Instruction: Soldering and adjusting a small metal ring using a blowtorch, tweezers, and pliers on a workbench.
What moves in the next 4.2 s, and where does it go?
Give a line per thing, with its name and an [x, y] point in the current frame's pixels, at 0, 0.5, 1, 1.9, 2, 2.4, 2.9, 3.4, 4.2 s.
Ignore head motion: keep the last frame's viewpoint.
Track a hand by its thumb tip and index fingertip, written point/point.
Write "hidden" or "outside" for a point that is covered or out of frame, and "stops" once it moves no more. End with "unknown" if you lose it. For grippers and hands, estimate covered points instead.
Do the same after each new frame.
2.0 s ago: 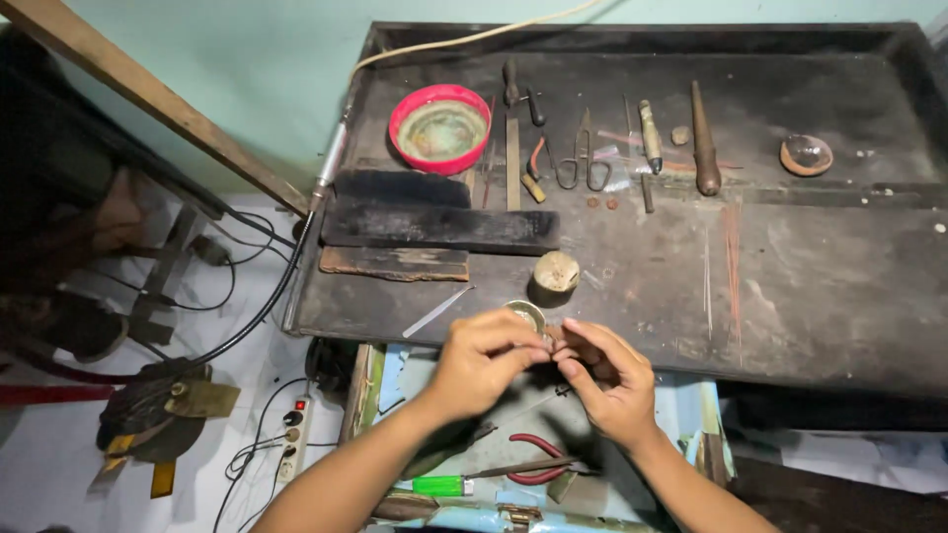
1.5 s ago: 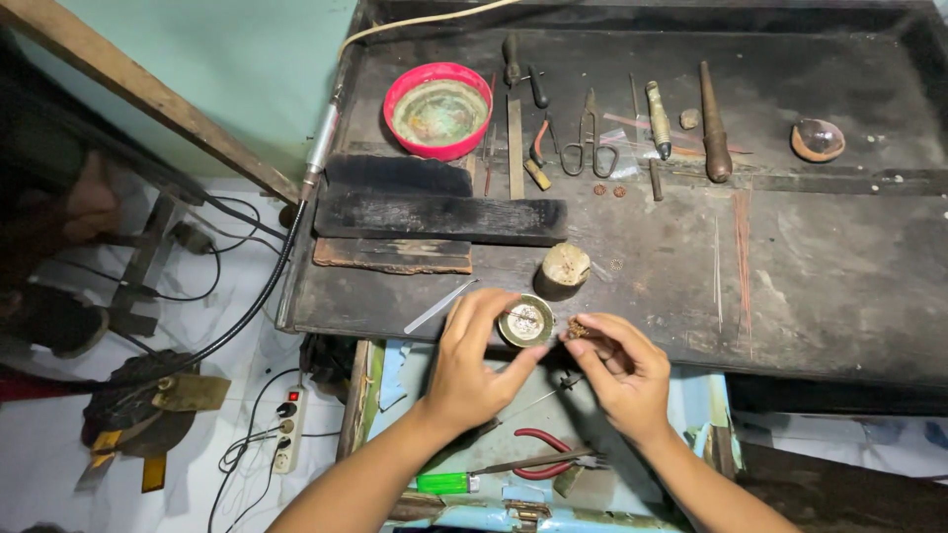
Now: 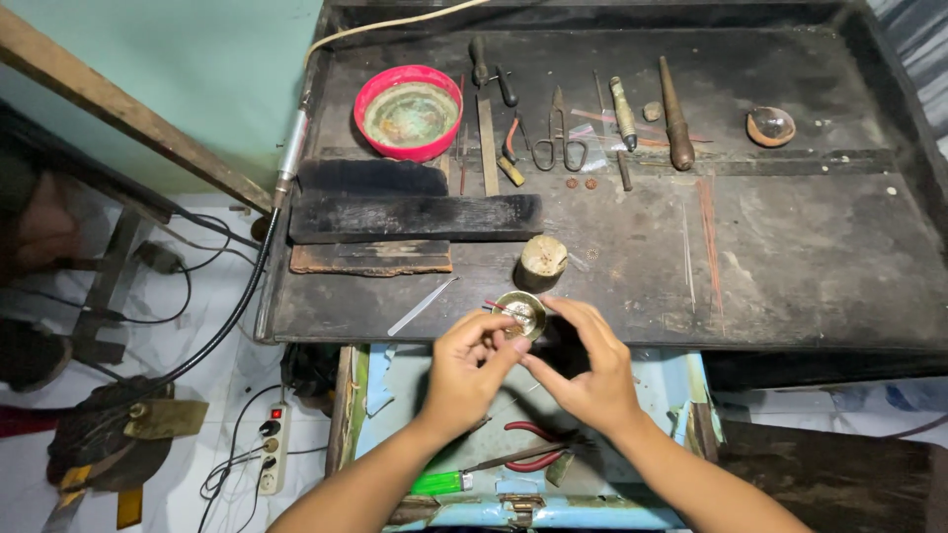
small round metal dish: [517, 315] [518, 317] [565, 309] [751, 199] stops
ornate metal ring: [496, 338] [485, 308] [483, 305] [513, 326] [514, 326] [510, 330] [527, 327] [543, 317] [540, 319]
left hand: [527, 341]/[520, 325] [497, 319]/[487, 301] [495, 317]/[486, 301] [525, 338]/[515, 328] [524, 338]/[516, 327] [520, 341]/[513, 329] [525, 345]/[526, 337] [474, 303]/[471, 328] [507, 362]/[475, 309]
right hand: [523, 352]/[546, 303] [507, 345]/[530, 293] [559, 339]/[582, 283] [736, 208]/[792, 184] [735, 207]/[801, 178] [533, 314]/[523, 300] [526, 342]/[525, 318] [541, 335]/[544, 298] [534, 343]/[541, 309]

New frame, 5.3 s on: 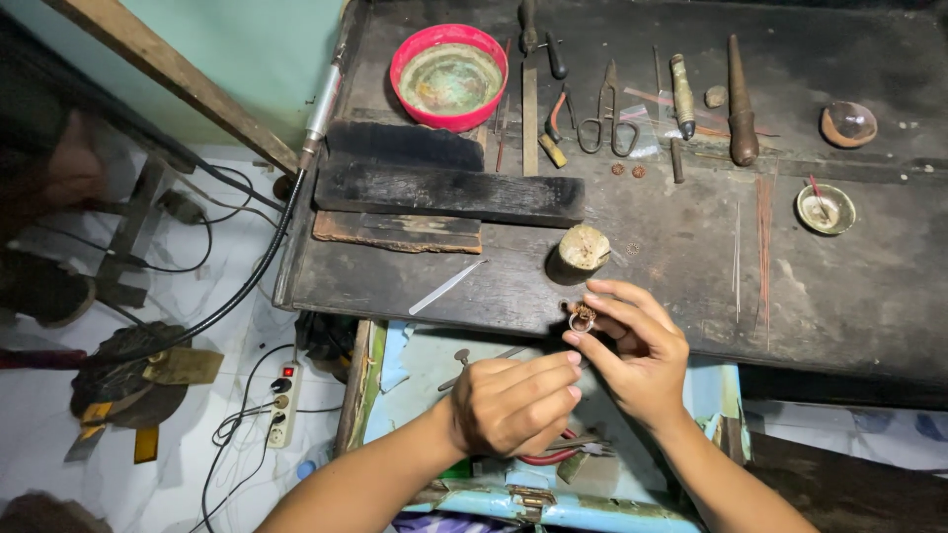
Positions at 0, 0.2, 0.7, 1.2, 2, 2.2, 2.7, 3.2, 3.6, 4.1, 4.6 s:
ornate metal ring: [582, 318] [584, 317] [592, 316] [591, 312] [590, 312] [589, 312] [597, 314] [590, 308] [581, 317] [579, 326] [558, 347]
left hand: [565, 412]/[573, 393] [569, 403]/[570, 387] [565, 387]/[559, 373] [567, 410]/[578, 389] [574, 419]/[592, 395] [575, 418]/[591, 395] [577, 416]/[590, 397] [583, 422]/[596, 395] [586, 415]/[605, 391] [578, 423]/[603, 396] [579, 436]/[617, 412]
right hand: [572, 335]/[588, 300] [574, 335]/[592, 299] [580, 329]/[598, 296] [582, 329]/[628, 274] [579, 330]/[628, 278] [581, 332]/[624, 296] [588, 322]/[601, 293] [583, 327]/[625, 272] [579, 338]/[593, 316] [571, 347]/[585, 319] [562, 363]/[566, 337]

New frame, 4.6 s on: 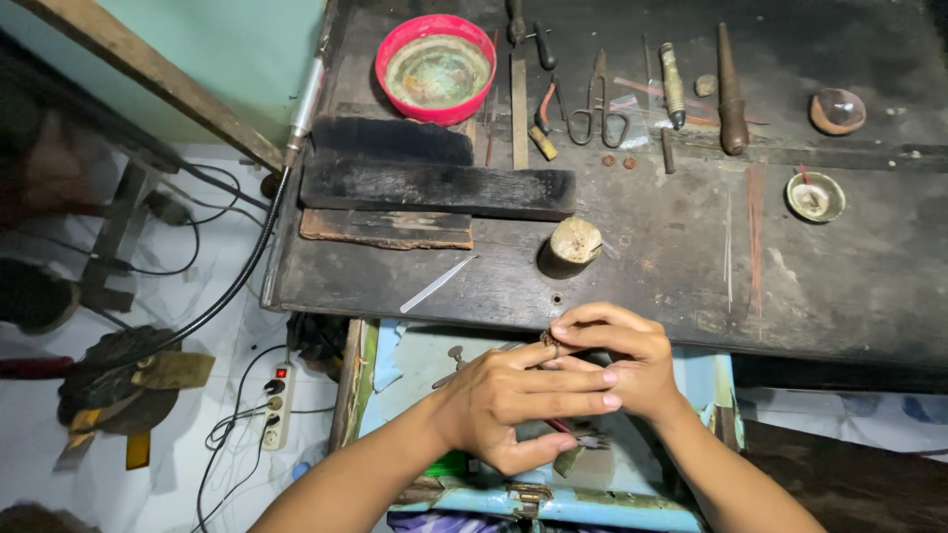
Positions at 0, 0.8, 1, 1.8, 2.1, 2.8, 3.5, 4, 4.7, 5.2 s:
ornate metal ring: [551, 342] [552, 344] [553, 345] [572, 328] [556, 339] [563, 341] [579, 321] [590, 307] [601, 302] [613, 295]
left hand: [574, 432]/[611, 407] [574, 438]/[615, 402] [570, 442]/[618, 408] [566, 422]/[583, 378] [572, 436]/[592, 390] [570, 434]/[597, 394] [537, 358]/[548, 335] [525, 315]/[531, 303] [522, 314]/[529, 302] [550, 323]/[560, 314]
right hand: [556, 358]/[559, 332] [563, 361]/[563, 338] [562, 365]/[564, 340] [584, 352]/[581, 321] [566, 362]/[564, 329] [590, 365]/[574, 327] [575, 338]/[589, 306] [589, 328]/[601, 294] [594, 324]/[611, 294] [605, 317]/[624, 287]

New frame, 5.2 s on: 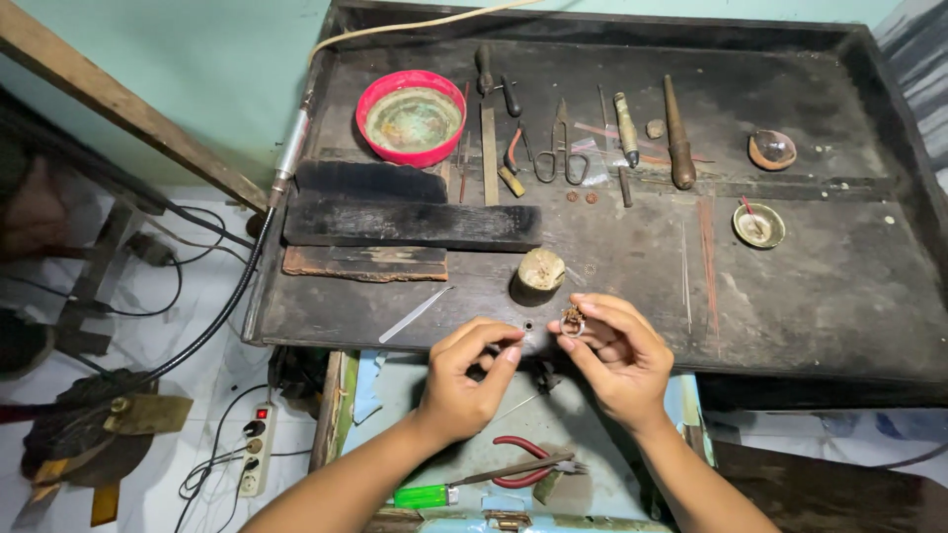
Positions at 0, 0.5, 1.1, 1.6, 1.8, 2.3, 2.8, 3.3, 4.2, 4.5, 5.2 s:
ornate metal ring: [572, 320] [572, 317] [567, 317] [566, 319] [567, 319] [574, 324] [569, 313] [566, 316] [551, 328] [548, 326] [528, 351]
left hand: [514, 348]/[522, 339] [533, 332]/[525, 307] [528, 334]/[521, 312] [527, 332]/[523, 310] [528, 332]/[524, 310] [524, 329]/[523, 311] [522, 330]/[522, 311] [526, 343]/[510, 291] [533, 372]/[499, 316] [529, 371]/[494, 311] [551, 432]/[566, 399]
right hand: [566, 341]/[581, 312] [563, 334]/[585, 303] [557, 335]/[577, 309] [558, 339]/[581, 314] [560, 339]/[584, 312] [571, 333]/[582, 305] [559, 330]/[598, 284] [552, 334]/[593, 287] [545, 347]/[563, 310] [542, 348]/[565, 302] [542, 365]/[540, 347]

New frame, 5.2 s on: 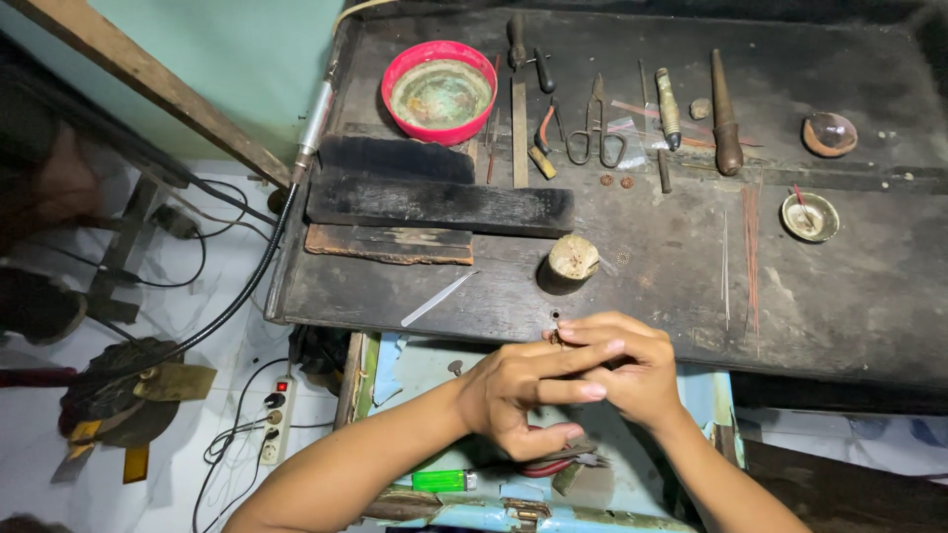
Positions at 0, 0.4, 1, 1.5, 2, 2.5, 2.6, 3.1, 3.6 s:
ornate metal ring: [555, 339] [576, 351] [572, 341] [594, 329] [570, 338] [534, 287] [532, 284] [505, 273] [471, 264]
tapered brown ring mandrel: [724, 114] [724, 114] [724, 114] [724, 114] [724, 114] [721, 113] [720, 114] [735, 209] [583, 320]
left hand: [579, 425]/[600, 394] [580, 427]/[638, 419] [574, 434]/[641, 417] [572, 414]/[601, 370] [567, 345]/[582, 321] [528, 297]/[539, 274] [525, 295]/[537, 271] [504, 289]/[511, 263] [464, 280]/[467, 247]
right hand: [570, 355]/[568, 335] [585, 353]/[601, 294] [586, 354]/[596, 282] [592, 338]/[586, 313] [574, 347]/[577, 312] [700, 139]/[742, 131] [706, 141]/[742, 136] [769, 298]/[734, 295] [677, 346]/[655, 332]

